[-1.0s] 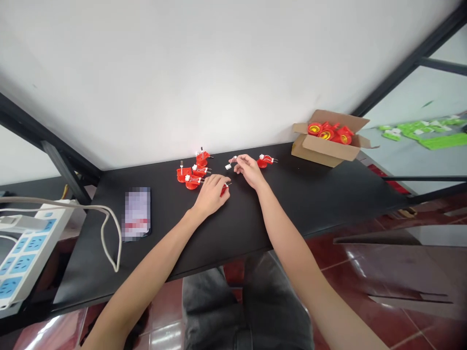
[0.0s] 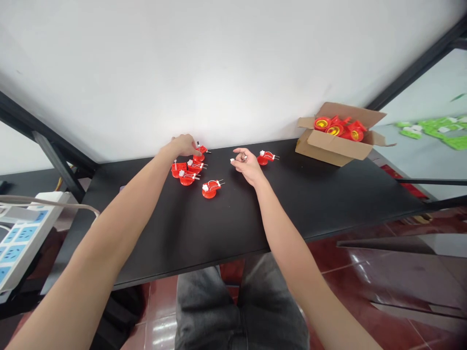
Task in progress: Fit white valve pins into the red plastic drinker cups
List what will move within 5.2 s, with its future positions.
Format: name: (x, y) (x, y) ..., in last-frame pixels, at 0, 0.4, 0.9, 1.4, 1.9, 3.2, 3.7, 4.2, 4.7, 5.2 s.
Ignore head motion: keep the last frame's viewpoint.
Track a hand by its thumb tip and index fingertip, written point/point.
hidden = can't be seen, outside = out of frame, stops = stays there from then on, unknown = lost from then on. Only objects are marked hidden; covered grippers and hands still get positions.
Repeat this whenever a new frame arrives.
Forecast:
red plastic drinker cup: (200, 154) (198, 138) (230, 209) (230, 203) (224, 193) stops
white valve pin: (236, 158) (238, 161) (234, 162) (235, 165) (239, 173) (223, 187) stops
left hand: (199, 158)/(194, 153) (197, 144)/(191, 140) (224, 214)/(231, 208) (236, 210)/(234, 193) (226, 202)/(226, 184) (227, 201)/(225, 183) (227, 202)/(226, 187) (227, 201)/(225, 188) stops
right hand: (230, 163)/(234, 153) (238, 160)/(235, 150) (236, 164)/(230, 155) (232, 163)/(229, 158) (235, 175)/(232, 166) (221, 188)/(225, 188) stops

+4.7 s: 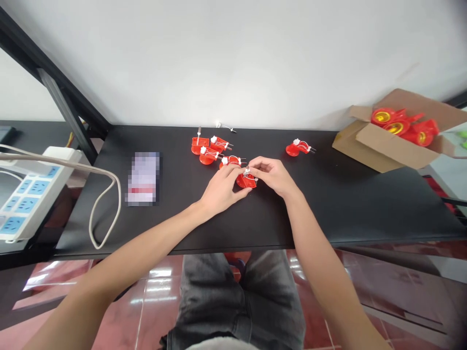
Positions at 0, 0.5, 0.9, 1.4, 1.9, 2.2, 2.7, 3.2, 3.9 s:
white valve pin: (248, 172) (248, 174) (247, 174) (249, 176) (250, 184) (252, 185) (248, 187) (246, 192) (244, 192)
left hand: (248, 189)/(249, 175) (250, 190)/(248, 176) (249, 190)/(248, 176) (248, 191)/(252, 166) (253, 196)/(248, 185) (253, 198)/(252, 186) (252, 197)/(253, 187) (252, 194)/(254, 189) (251, 191)/(252, 188)
right hand: (247, 170)/(248, 172) (245, 171)/(246, 170) (247, 171)/(248, 168) (255, 185)/(252, 184) (255, 187)/(255, 182) (259, 186)/(260, 185) (254, 191)/(254, 192) (253, 194)/(254, 196) (251, 193)/(252, 195)

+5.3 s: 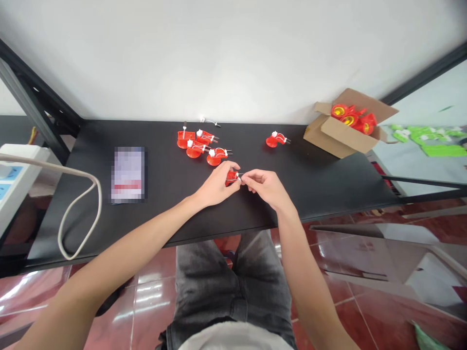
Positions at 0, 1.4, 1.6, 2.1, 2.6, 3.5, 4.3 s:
red plastic drinker cup: (232, 177) (224, 175) (226, 175) (228, 175) (226, 172) (221, 169) (219, 170)
white valve pin: (236, 176) (229, 174) (231, 174) (233, 173) (231, 170) (226, 167) (223, 168)
left hand: (238, 182)/(239, 172) (237, 178)/(236, 171) (237, 179)/(236, 171) (233, 182)/(236, 175) (230, 180)/(235, 173) stops
right hand: (241, 178)/(241, 183) (238, 177)/(253, 176) (241, 178)/(252, 177) (251, 169)/(263, 182) (212, 128)/(209, 124) (201, 126)/(203, 128) (200, 121)/(201, 126)

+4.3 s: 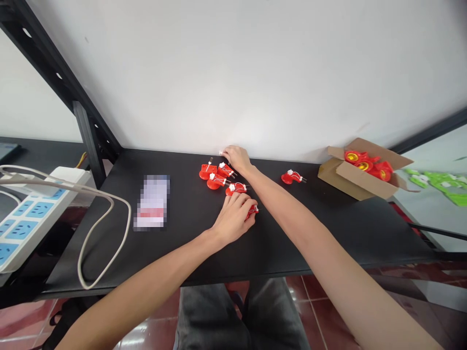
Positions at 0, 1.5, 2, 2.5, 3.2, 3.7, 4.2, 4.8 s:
red plastic drinker cup: (251, 210) (266, 186) stops
red plastic drinker cup: (207, 171) (207, 171) (201, 167) (207, 167) (245, 207) (243, 200) stops
white valve pin: (255, 208) (271, 188) stops
white valve pin: (223, 154) (236, 218) (218, 198) (235, 188) (269, 186) (262, 190) (253, 192) (251, 196)
left hand: (251, 214)/(255, 210) (205, 176)/(205, 162) (200, 170)/(198, 159) (204, 170)/(202, 158) (250, 212)/(252, 192) (246, 209)/(250, 187) (245, 208)/(249, 184) (246, 208)/(249, 183)
right hand: (222, 154)/(222, 158) (228, 215)/(232, 216) (212, 199)/(217, 201) (228, 192)/(228, 196) (262, 186)/(257, 186) (258, 191)/(248, 183) (249, 191)/(245, 190) (248, 193)/(244, 193)

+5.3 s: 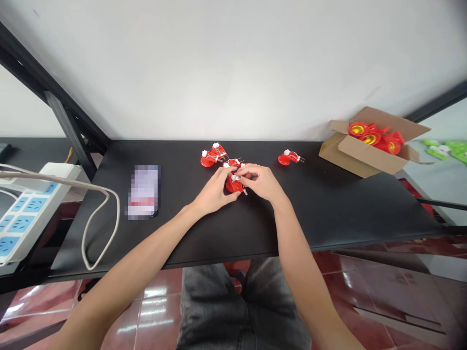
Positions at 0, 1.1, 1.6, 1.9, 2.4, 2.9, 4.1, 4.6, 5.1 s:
left hand: (238, 193)/(240, 170) (237, 191)/(238, 172) (237, 190)/(237, 169) (237, 190)/(237, 169) (238, 191)/(233, 173) (238, 190)/(238, 178) (238, 189)/(242, 180) stops
right hand: (237, 178)/(236, 181) (237, 176)/(234, 177) (237, 176)/(233, 176) (242, 176)/(239, 174) (240, 188)/(239, 189) (244, 181)/(244, 183) (243, 183)/(243, 184) (242, 184)/(243, 185) (241, 187)/(243, 188)

